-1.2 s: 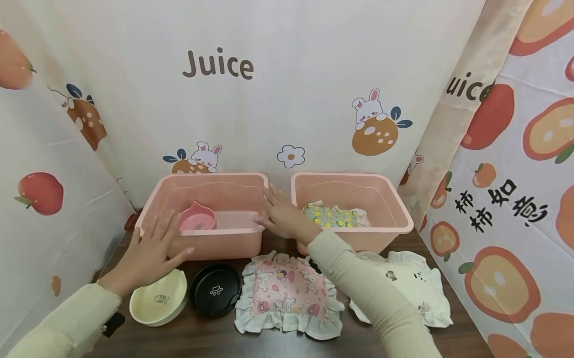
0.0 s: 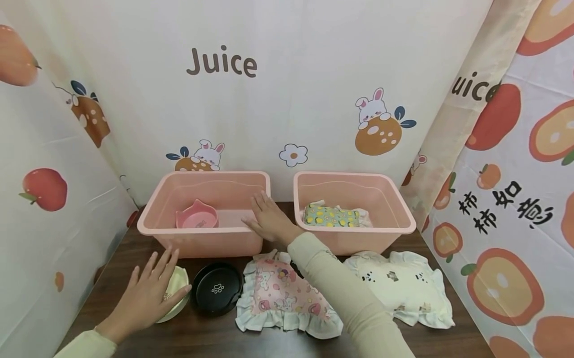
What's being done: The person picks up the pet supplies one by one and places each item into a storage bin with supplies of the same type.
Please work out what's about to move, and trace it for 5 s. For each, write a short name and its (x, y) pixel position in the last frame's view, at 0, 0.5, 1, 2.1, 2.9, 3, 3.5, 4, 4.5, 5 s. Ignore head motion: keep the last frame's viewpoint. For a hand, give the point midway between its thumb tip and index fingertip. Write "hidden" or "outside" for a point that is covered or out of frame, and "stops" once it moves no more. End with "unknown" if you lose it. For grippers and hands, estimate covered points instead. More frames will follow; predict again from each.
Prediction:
cream cat-ear pet bowl: (167, 294) (167, 294) (167, 294) (163, 287) (162, 289) (162, 289) (163, 295) (157, 292) (160, 264) (172, 234)
left hand: (182, 269) (184, 295) (180, 305) (178, 312) (170, 314) (170, 314) (160, 314) (143, 312) (144, 291) (159, 254)

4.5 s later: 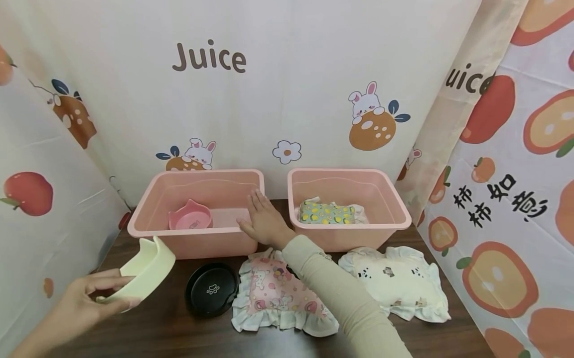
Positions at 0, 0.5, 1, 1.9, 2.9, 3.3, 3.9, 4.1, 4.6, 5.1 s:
cream cat-ear pet bowl: (143, 272) (154, 239) (180, 204) (213, 173) (232, 188) (234, 191) (237, 201) (237, 202) (239, 208) (238, 214)
left hand: (133, 296) (148, 258) (175, 222) (212, 189) (232, 198) (234, 203) (237, 214) (236, 216) (236, 221) (235, 224)

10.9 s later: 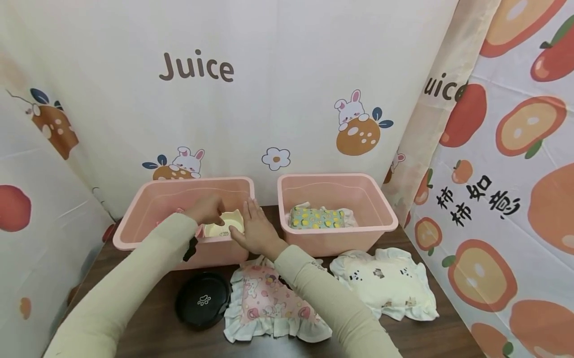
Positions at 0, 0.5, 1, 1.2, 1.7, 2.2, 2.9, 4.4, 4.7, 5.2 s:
left hand: (222, 221) (212, 228) (205, 260) (204, 274) (200, 307) (202, 330) (204, 332) (203, 331) (203, 329) (201, 319)

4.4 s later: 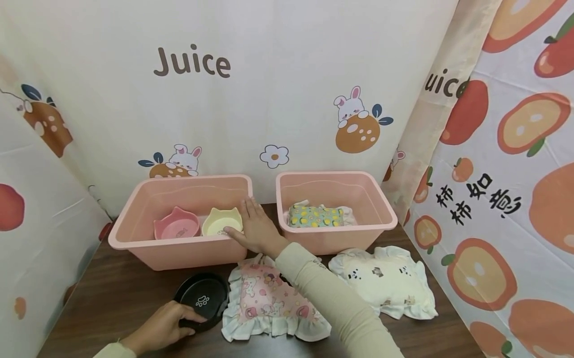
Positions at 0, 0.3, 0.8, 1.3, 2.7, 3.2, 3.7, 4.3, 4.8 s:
black paw-print pet bowl: (201, 300) (201, 301) (201, 302) (200, 303) (172, 242) (173, 218) (186, 201) (204, 198) (211, 205)
left hand: (200, 331) (200, 329) (198, 320) (193, 318) (163, 261) (167, 231) (182, 210) (202, 206) (212, 212)

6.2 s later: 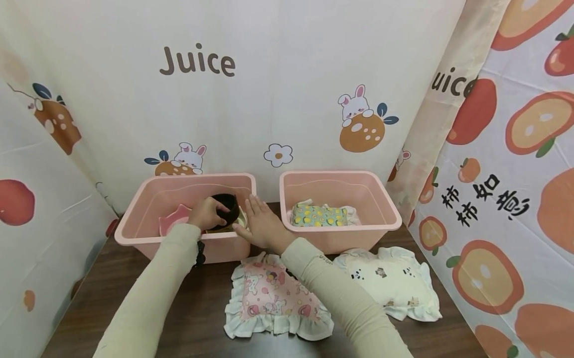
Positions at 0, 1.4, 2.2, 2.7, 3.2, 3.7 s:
left hand: (226, 218) (226, 229) stops

